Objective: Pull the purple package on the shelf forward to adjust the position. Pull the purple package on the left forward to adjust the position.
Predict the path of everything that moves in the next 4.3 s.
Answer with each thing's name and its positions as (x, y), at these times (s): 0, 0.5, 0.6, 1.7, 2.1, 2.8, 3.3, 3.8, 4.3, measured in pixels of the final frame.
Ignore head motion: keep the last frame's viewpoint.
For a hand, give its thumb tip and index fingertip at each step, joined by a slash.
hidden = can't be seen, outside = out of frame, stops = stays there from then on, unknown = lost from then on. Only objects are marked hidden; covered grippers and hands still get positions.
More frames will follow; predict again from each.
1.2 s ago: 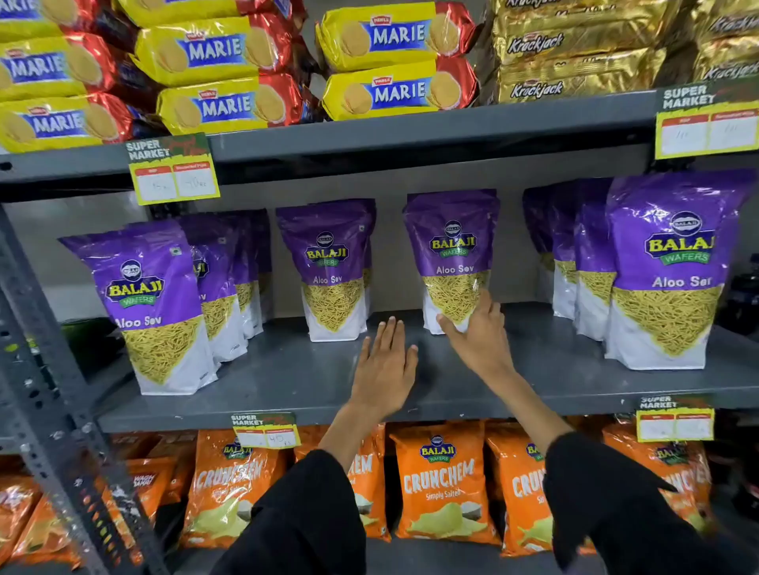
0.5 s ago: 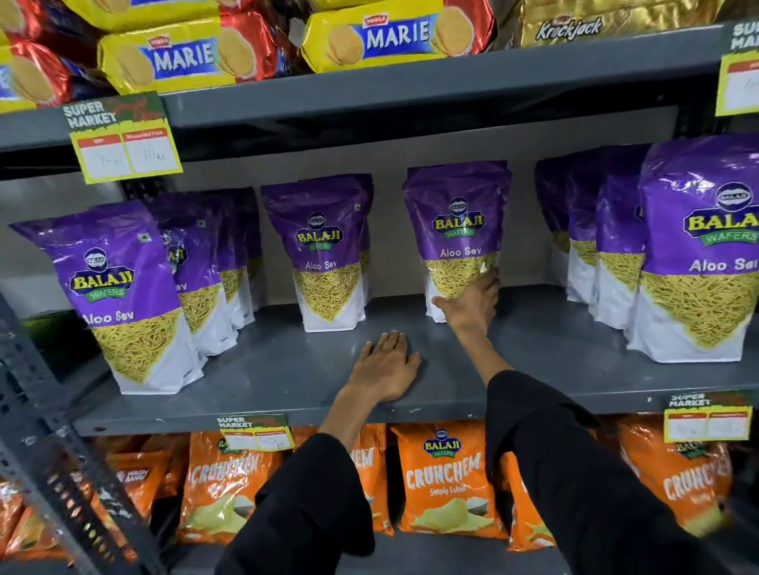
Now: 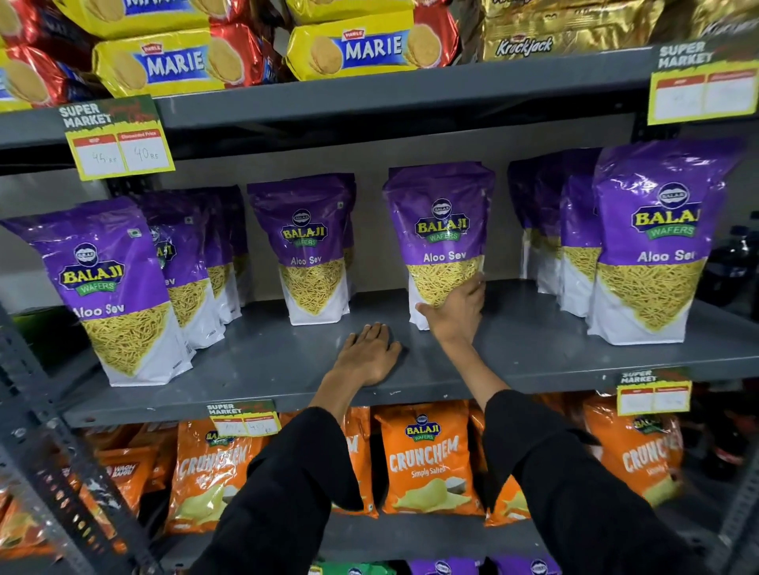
purple Balaji Aloo Sev packet: (442, 249) (455, 259) (457, 262) (462, 267) (453, 260) stops
left hand: (396, 342)/(384, 325) (398, 343)/(384, 326) (397, 343)/(385, 327) (397, 348)/(387, 329) (397, 347)/(386, 331) (396, 347)/(385, 335) (396, 347)/(386, 331) (304, 353)/(306, 338) (259, 356)/(257, 335)
right hand: (414, 308)/(483, 278) (423, 329)/(503, 295) (424, 332)/(506, 298) (433, 342)/(508, 302) (417, 324)/(495, 299) (428, 329)/(502, 298) (426, 330)/(503, 298) (333, 321)/(369, 293) (279, 308)/(349, 278)

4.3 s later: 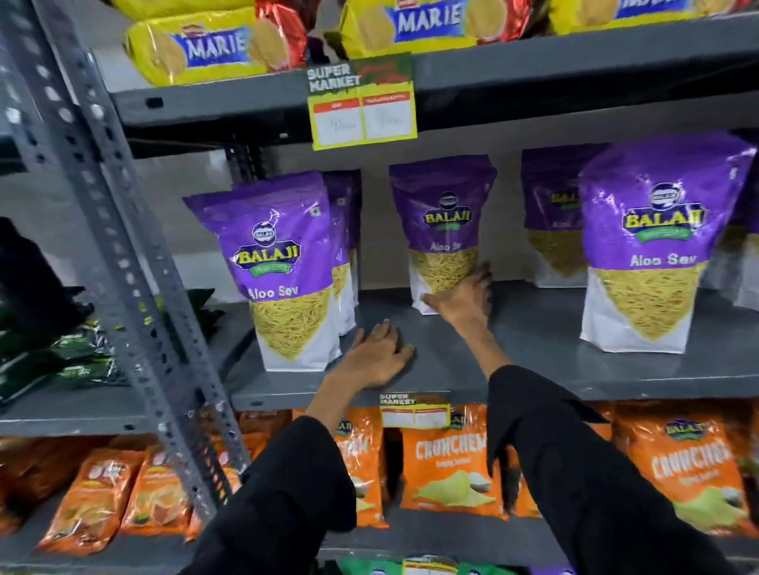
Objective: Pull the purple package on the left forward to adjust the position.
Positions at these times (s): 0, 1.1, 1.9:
purple Balaji Aloo Sev packet: (444, 237) (459, 258) (457, 260)
right hand: (419, 296)/(491, 266) (428, 338)/(504, 298) (424, 342)/(499, 303)

